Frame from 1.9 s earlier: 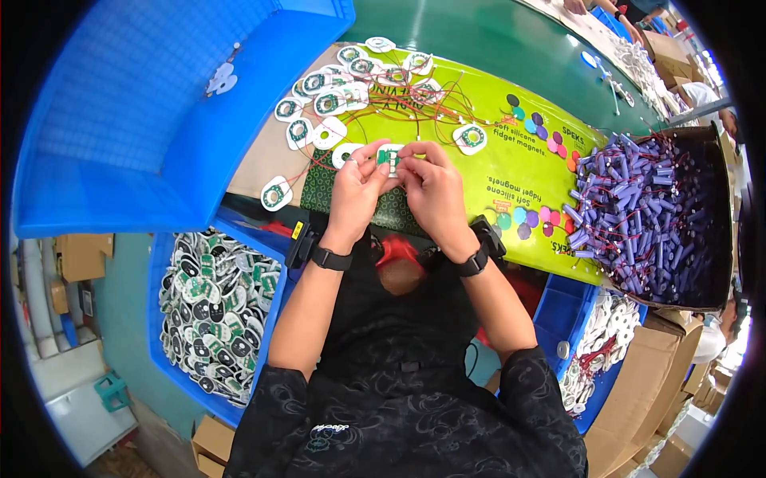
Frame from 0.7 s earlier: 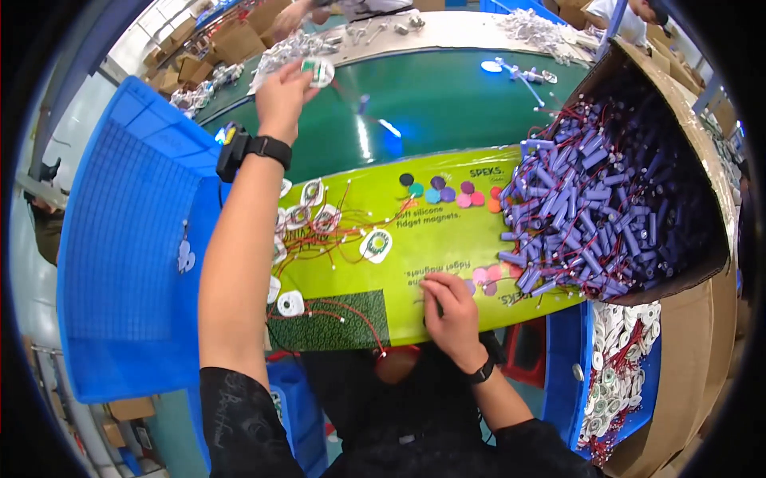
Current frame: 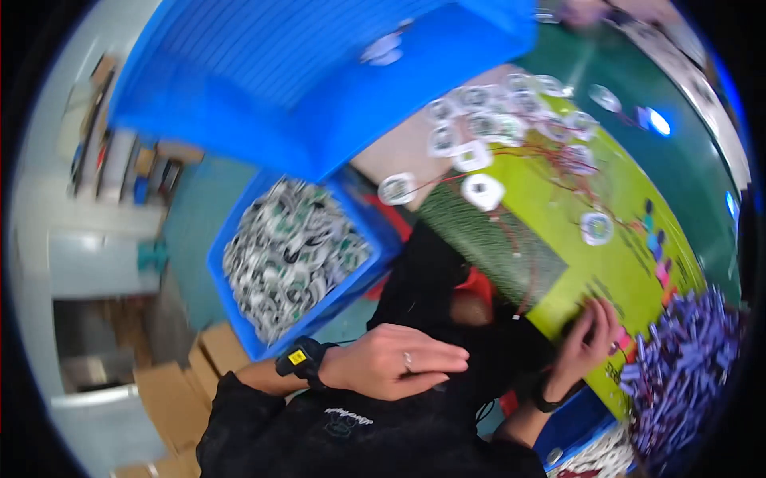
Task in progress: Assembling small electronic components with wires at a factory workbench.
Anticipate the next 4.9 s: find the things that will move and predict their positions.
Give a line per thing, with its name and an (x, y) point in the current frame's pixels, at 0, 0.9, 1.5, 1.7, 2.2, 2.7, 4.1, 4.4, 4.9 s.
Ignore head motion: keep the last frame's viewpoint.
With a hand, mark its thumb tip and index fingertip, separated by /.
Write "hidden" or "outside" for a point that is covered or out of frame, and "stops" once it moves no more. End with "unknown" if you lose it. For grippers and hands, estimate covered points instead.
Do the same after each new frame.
white housing with green connector board: hidden (306, 249) (440, 288) (437, 303) (418, 261) (406, 266) (517, 219) (519, 233) (516, 234)
white wired LED ring module: (396, 189) (396, 189) (396, 189) (396, 189) (389, 214) (390, 231) (571, 306) stops
left hand: (440, 377)/(460, 362) (291, 256)/(297, 253) (431, 297)/(440, 263) (442, 318)/(453, 287) (421, 260)/(422, 236) (418, 269)/(413, 240) (512, 208)/(523, 194) (534, 234)/(539, 233) (530, 227)/(537, 229)
right hand: (590, 311)/(594, 302) (599, 311)/(602, 297) (473, 225)/(471, 201) (435, 202)/(421, 184) (477, 217)/(477, 197) (427, 236)/(414, 219) (564, 265)/(572, 261) (549, 265)/(555, 262) (540, 238)/(546, 232)

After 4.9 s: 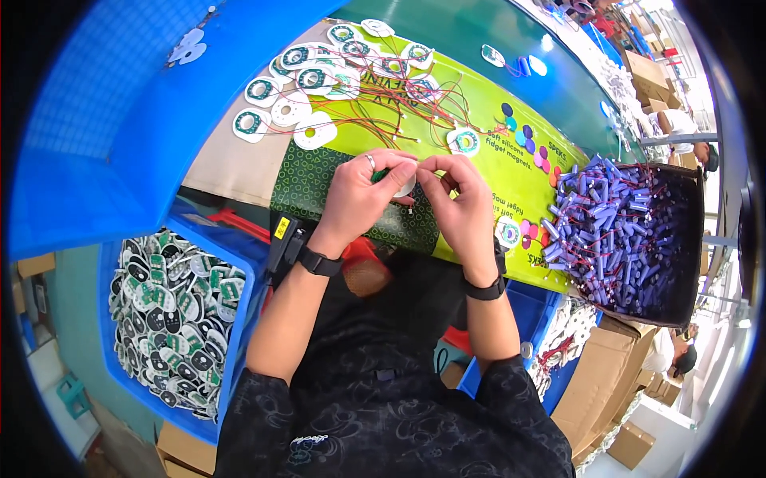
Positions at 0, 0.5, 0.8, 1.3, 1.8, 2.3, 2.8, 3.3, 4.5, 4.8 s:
white housing with green connector board: (396, 179) (396, 155) (399, 157) (397, 162) (395, 157) (394, 158) (392, 156) (399, 156) (398, 165) (392, 165)
purple battery with wire: hidden hidden hidden hidden hidden hidden hidden hidden (601, 181) (527, 169)
left hand: (410, 166)/(416, 167) (392, 157)/(397, 133) (391, 157)/(399, 132) (388, 158)/(397, 136) (387, 156)/(395, 134) (385, 154)/(394, 133) (385, 155)/(395, 133) (388, 155)/(396, 134) (386, 161)/(393, 138) (380, 164)/(388, 140)
right hand: (423, 175)/(428, 166) (416, 170)/(419, 157) (414, 167)/(415, 155) (416, 163)/(416, 154) (414, 160)/(411, 154) (416, 159)/(414, 151) (414, 154)/(413, 149) (415, 155)/(414, 150) (599, 182)/(602, 175) (526, 178)/(532, 164)

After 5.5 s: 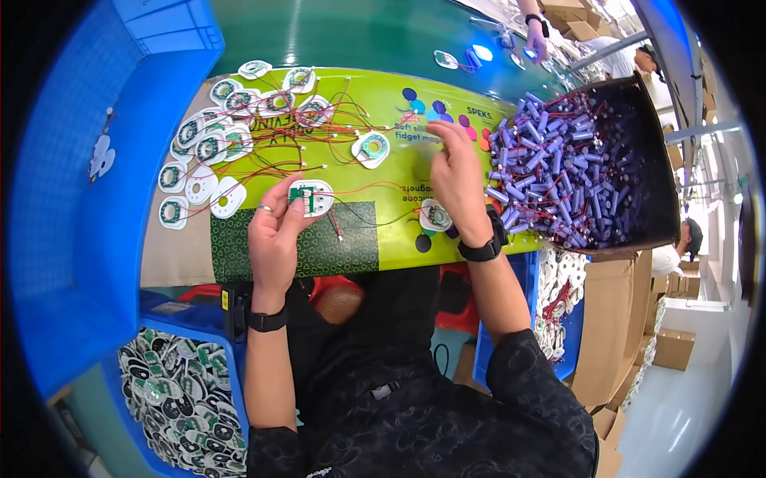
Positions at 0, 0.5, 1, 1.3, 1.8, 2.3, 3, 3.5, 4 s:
white housing with green connector board: (311, 197) (315, 195) (315, 187) (308, 191) (308, 188) (306, 188) (304, 184) (440, 90) outside
white wired LED ring module: (436, 215) (436, 215) (436, 215) (436, 215) (436, 215) (436, 215) (436, 215) (438, 212) (390, 22)
purple battery with wire: hidden hidden hidden (354, 213) hidden hidden hidden (426, 167) hidden
left hand: (298, 199)/(300, 175) (303, 197)/(310, 176) (322, 196)/(328, 190) (317, 198)/(322, 190) (302, 192)/(300, 163) (304, 194)/(300, 164) (300, 189)/(297, 162) (436, 98)/(421, 59) outside
right hand: (436, 155)/(427, 134) (417, 151)/(418, 142) (344, 198)/(338, 190) (334, 201)/(333, 190) (333, 201)/(330, 188) (331, 196)/(323, 186) (324, 199)/(317, 190) (452, 194)/(452, 182) (424, 214)/(430, 197)

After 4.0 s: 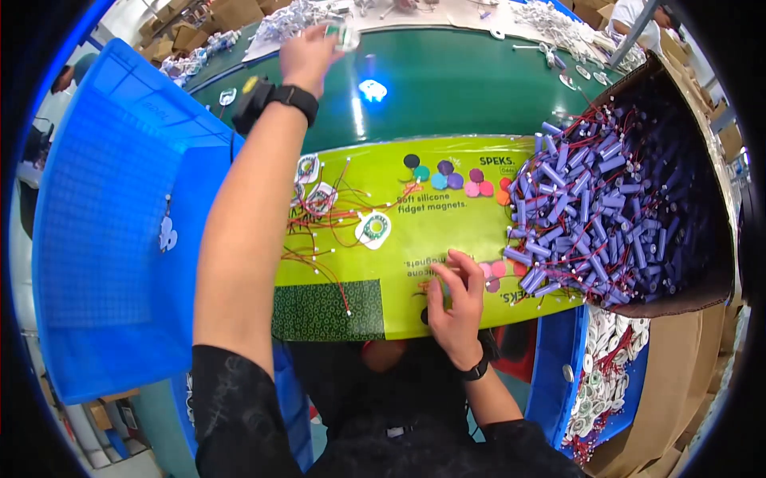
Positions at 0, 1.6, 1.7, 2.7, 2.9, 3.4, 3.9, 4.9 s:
white housing with green connector board: (342, 37) (346, 98) stops
white wired LED ring module: (372, 90) (430, 83) stops
white housing with green connector board: hidden (236, 376) (235, 376) (285, 353) (293, 329) (304, 261) (312, 267) (321, 268)
white wired LED ring module: (221, 286) (221, 286) (221, 286) (226, 262) (272, 201) (434, 227) (416, 245) (416, 245)
left hand: (337, 36)/(327, 26) (227, 383)/(226, 375) (227, 384)/(225, 372) (285, 361)/(276, 329) (287, 337)/(283, 300) (304, 266)/(297, 242) (311, 272)/(305, 246) (317, 273)/(321, 259)
right hand: (435, 283)/(437, 267) (402, 283)/(397, 270) (373, 293)/(366, 282) (237, 255)/(230, 245) (300, 214)/(289, 193) (441, 253)/(444, 233) (386, 321)/(378, 313) (338, 263)/(335, 254)

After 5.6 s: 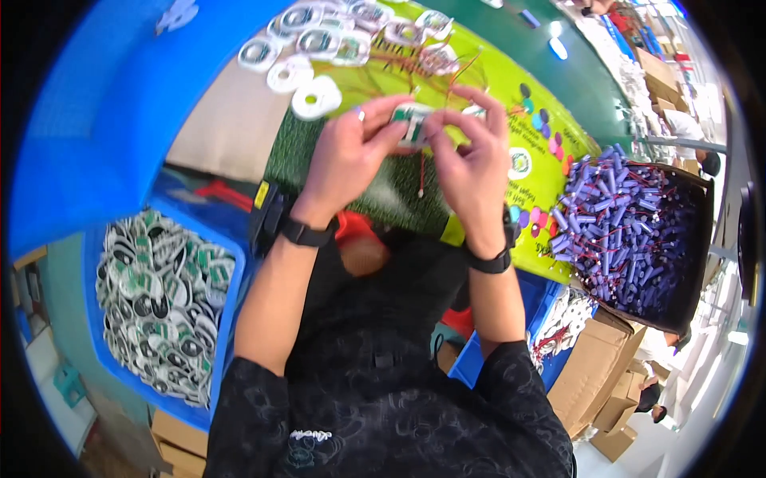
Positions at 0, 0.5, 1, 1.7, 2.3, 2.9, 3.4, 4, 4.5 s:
white housing with green connector board: (413, 124) (390, 136) (394, 131) (405, 138) (400, 134) (395, 133) (392, 137) (377, 135) (388, 143)
left hand: (396, 132)/(402, 105) (375, 139)/(380, 112) (377, 129)/(384, 107) (393, 133)/(399, 117) (393, 133)/(399, 112) (388, 131)/(391, 113) (377, 133)/(384, 108) (361, 130)/(367, 110) (375, 138)/(380, 116)
right hand: (430, 137)/(428, 128) (410, 140)/(411, 131) (416, 139)/(418, 127) (432, 137)/(431, 127) (421, 139)/(421, 129) (414, 132)/(411, 126) (458, 165)/(466, 142) (602, 188)/(610, 175) (614, 192)/(623, 182)

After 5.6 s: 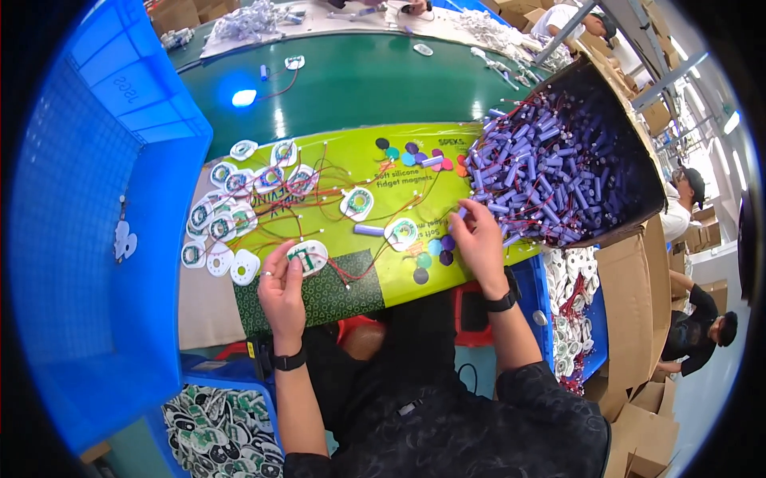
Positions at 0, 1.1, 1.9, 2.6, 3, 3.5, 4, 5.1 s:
left hand: (294, 263)/(291, 244) (295, 261)/(290, 242) (293, 260)/(288, 241) (296, 261)/(292, 244) (293, 259)/(286, 239) (290, 264)/(284, 244) (297, 261)/(291, 242) (307, 258)/(309, 252)
right hand: (453, 219)/(460, 206) (451, 200)/(456, 190) (454, 205)/(454, 200) (447, 207)/(443, 202) (432, 186)/(429, 182) (421, 223)/(416, 227) (402, 232)/(391, 228) (320, 258)/(318, 249)

